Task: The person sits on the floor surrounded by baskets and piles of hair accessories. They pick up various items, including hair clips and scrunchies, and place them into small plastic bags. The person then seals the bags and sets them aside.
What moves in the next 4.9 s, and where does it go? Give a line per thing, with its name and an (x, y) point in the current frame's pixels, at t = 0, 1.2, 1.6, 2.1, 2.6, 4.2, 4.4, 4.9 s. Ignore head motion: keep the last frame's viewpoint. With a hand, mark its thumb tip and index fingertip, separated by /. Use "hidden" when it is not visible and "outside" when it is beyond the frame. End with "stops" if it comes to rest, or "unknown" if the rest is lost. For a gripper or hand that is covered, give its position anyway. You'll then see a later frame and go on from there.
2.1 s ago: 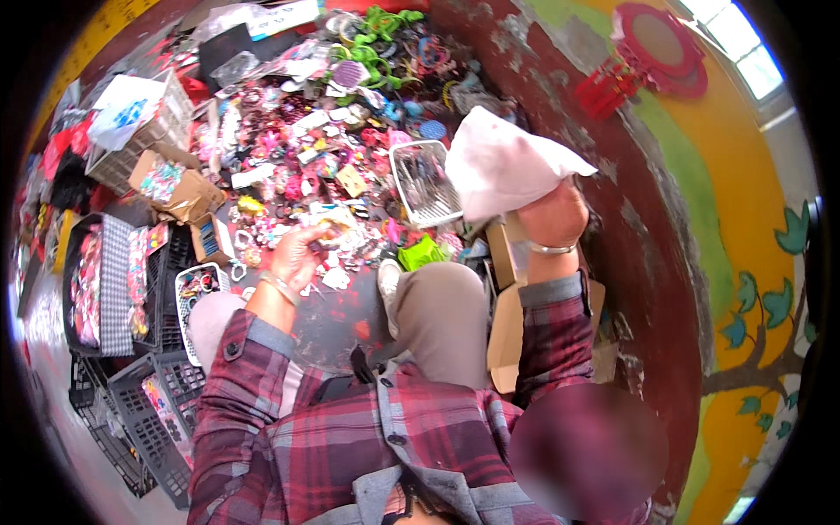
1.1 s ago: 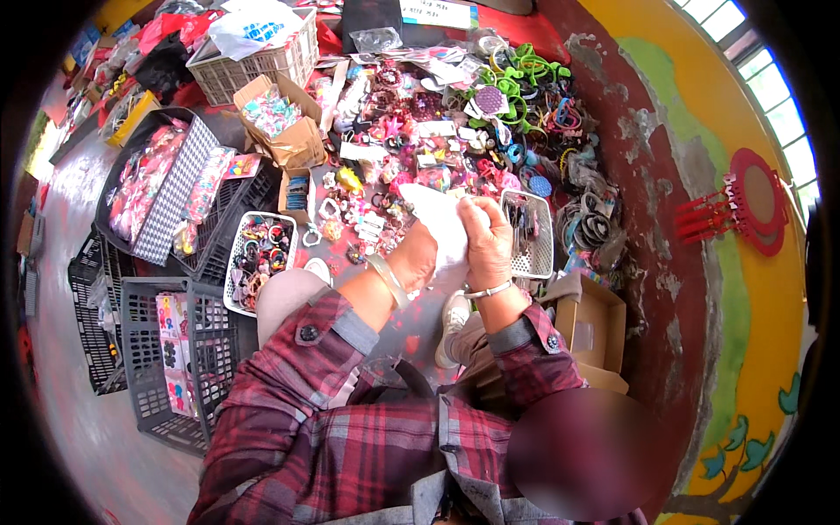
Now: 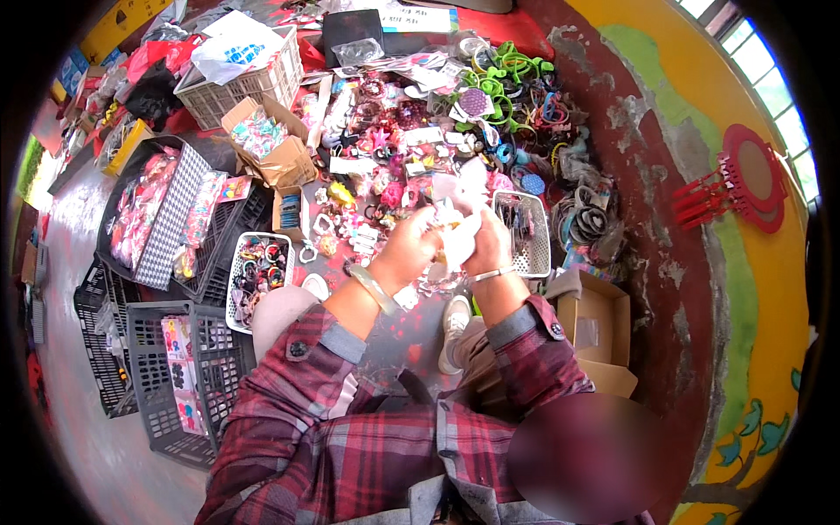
white wipe cloth: (461, 217) (436, 198) (451, 221) (394, 225) (432, 212) (441, 247) (441, 253) (456, 247)
bunch of colorful scrunchies: (444, 220) (433, 213) (441, 237) (429, 224) (415, 208) (439, 237) (440, 239) (437, 221)
left hand: (446, 228)/(453, 219) (427, 209)/(437, 202) (433, 235)/(435, 227) (426, 229)/(432, 226) (423, 215)/(432, 197) (437, 256)/(447, 244) (436, 257)/(447, 244) (449, 248)/(454, 232)
right hand: (470, 199)/(451, 196) (465, 193)/(436, 184) (479, 192)/(446, 194) (412, 219)/(408, 213) (433, 205)/(421, 196) (447, 206)/(424, 210) (448, 201)/(424, 208) (463, 199)/(447, 205)

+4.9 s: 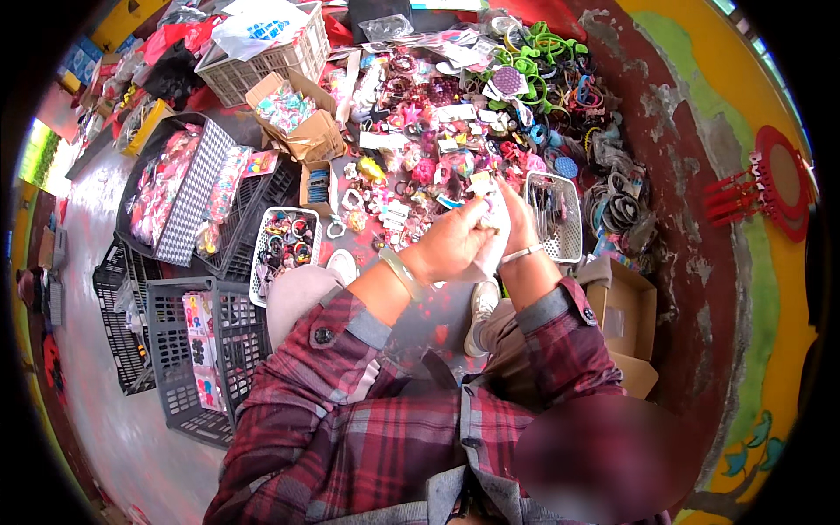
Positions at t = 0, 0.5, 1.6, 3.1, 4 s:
white wipe cloth: (495, 227) (476, 185) (476, 213) (496, 183) (459, 198)
bunch of colorful scrunchies: (478, 199) (441, 195) (468, 173) (470, 198) hidden
left hand: (490, 228)/(494, 211) (441, 189)/(448, 180) (464, 178)/(466, 171) (471, 201)/(463, 181) (479, 217)/(485, 199)
right hand: (504, 178)/(487, 184) (492, 175)/(469, 160) (511, 160)/(485, 152) (527, 163)/(490, 147) (471, 181)/(459, 181)

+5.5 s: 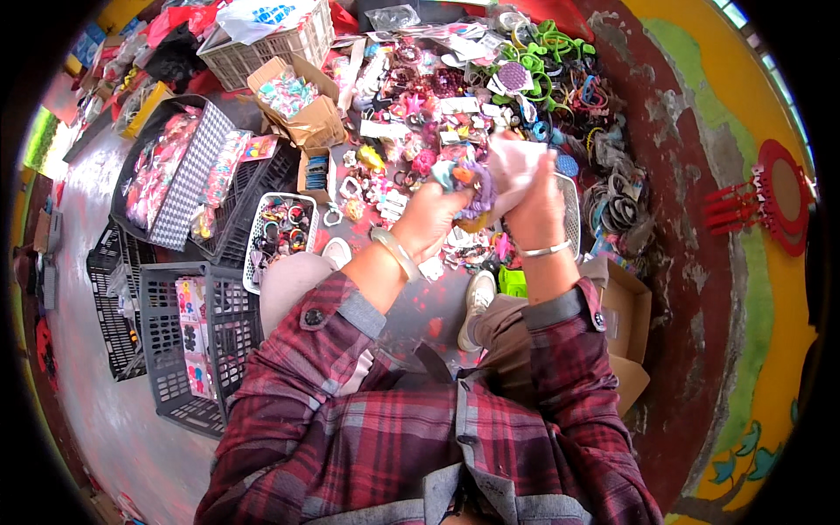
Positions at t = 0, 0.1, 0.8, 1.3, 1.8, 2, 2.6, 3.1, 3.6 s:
white wipe cloth: (512, 171) (455, 201) (509, 195) (501, 199) (446, 212) (467, 205) (436, 218) (496, 218) (458, 216)
bunch of colorful scrunchies: (470, 190) (471, 192) (480, 200) (473, 198) (463, 219) (458, 227) (458, 200) (458, 171) (240, 205)
left hand: (470, 190)/(477, 174) (481, 210)/(486, 198) (481, 196)/(490, 185) (474, 194)/(483, 182) (465, 191)/(478, 186) (474, 196)/(485, 190) (452, 186)/(471, 179) (455, 169)/(473, 162) (239, 208)/(246, 197)
right hand: (546, 151)/(503, 138) (453, 192)/(449, 173) (519, 166)/(495, 162) (516, 166)/(487, 162) (452, 188)/(448, 168) (490, 168)/(458, 172) (451, 189)/(445, 162) (518, 157)/(477, 148) (483, 162)/(455, 160)

